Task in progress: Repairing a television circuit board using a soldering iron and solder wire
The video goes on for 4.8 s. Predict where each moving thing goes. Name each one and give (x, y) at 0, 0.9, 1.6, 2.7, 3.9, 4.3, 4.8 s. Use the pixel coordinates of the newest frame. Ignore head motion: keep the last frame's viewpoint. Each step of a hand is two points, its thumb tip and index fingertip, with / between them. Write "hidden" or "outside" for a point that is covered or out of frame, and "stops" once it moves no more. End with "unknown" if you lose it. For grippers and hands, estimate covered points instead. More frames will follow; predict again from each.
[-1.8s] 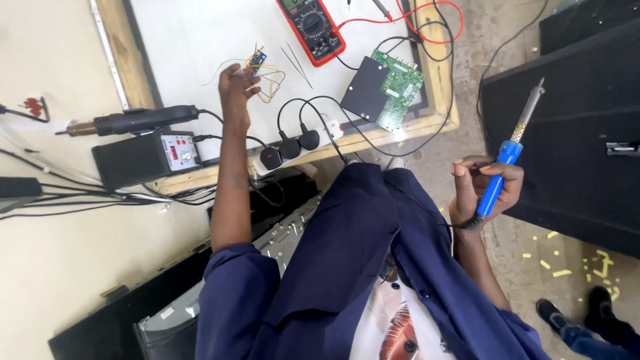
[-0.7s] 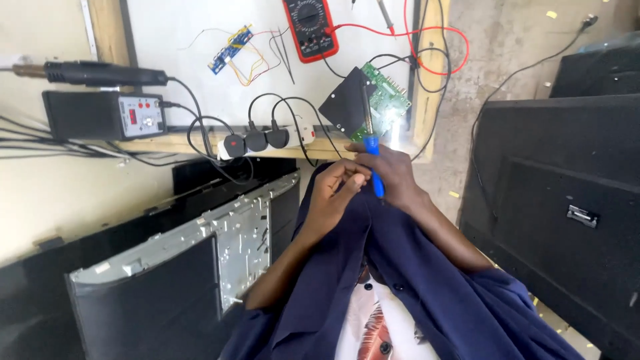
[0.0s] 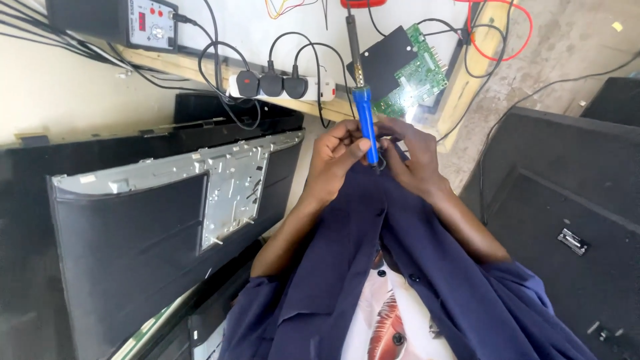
blue-handled soldering iron: (362, 96) (305, 114) (323, 109) (329, 110) (325, 82) (380, 98) (412, 102)
left hand: (370, 142)/(371, 132) (329, 144)/(331, 132) (340, 146)/(339, 132) (351, 142)/(353, 133) (348, 105)/(345, 101) (378, 111)/(375, 109) (343, 45)/(345, 49)
right hand: (383, 139)/(379, 115) (342, 159)/(343, 152) (348, 161)/(351, 155) (381, 137)/(380, 141) (441, 122)/(433, 133) (382, 123)/(392, 110) (376, 119)/(396, 113)

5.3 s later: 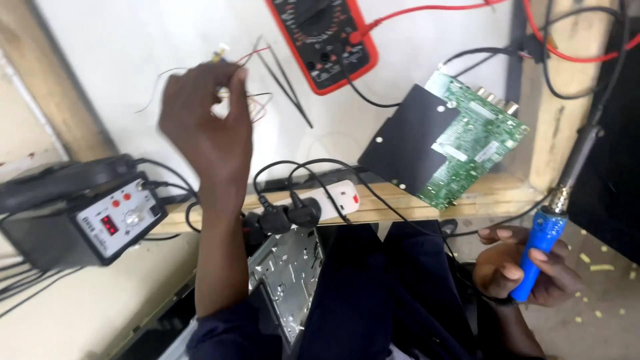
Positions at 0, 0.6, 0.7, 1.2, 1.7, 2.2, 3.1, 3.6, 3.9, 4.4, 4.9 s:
blue-handled soldering iron: (550, 220) (580, 219) (584, 215) (582, 204) (601, 215) (623, 184) (585, 136) (580, 144) (561, 187) (570, 208) (569, 207)
green circuit board with black plate: (442, 140) (442, 140) (442, 140) (442, 140) (442, 140) (442, 140) (442, 140) (437, 135) (431, 127) (431, 121) (431, 121)
small blue circuit board with wires: (220, 80) (258, 115) (258, 114) (265, 109) (275, 108) (282, 99) (281, 121) stops
left hand: (245, 69)/(246, 80) (412, 164)/(415, 161) (418, 159)/(420, 155) (414, 145)/(428, 146) (425, 131)/(429, 137) (432, 185)/(426, 195) (392, 202)/(391, 218) (389, 197)/(388, 208) (383, 169)/(384, 178) (413, 152)/(412, 161) (406, 150)/(410, 164)
right hand: (516, 267)/(538, 257) (549, 276)/(577, 254) (565, 271)/(585, 253) (586, 264)/(605, 228) (609, 265)/(621, 238) (578, 224)/(610, 205) (539, 170)/(562, 159) (536, 176)/(554, 166) (515, 210)/(534, 202) (554, 258)/(578, 226) (578, 264)/(576, 222)

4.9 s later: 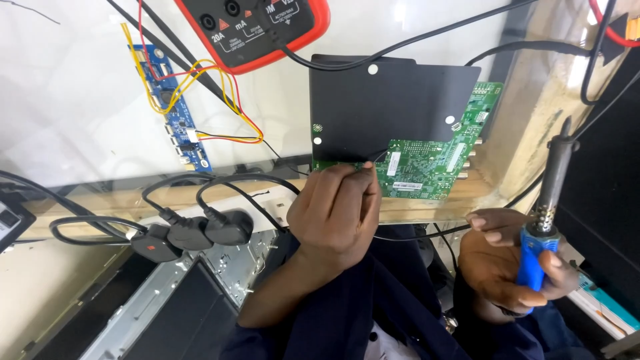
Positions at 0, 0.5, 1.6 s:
blue-handled soldering iron: (540, 238) (507, 247) (463, 224)
right hand: (539, 303)/(547, 261) (507, 280)/(532, 260) (476, 254)/(473, 234)

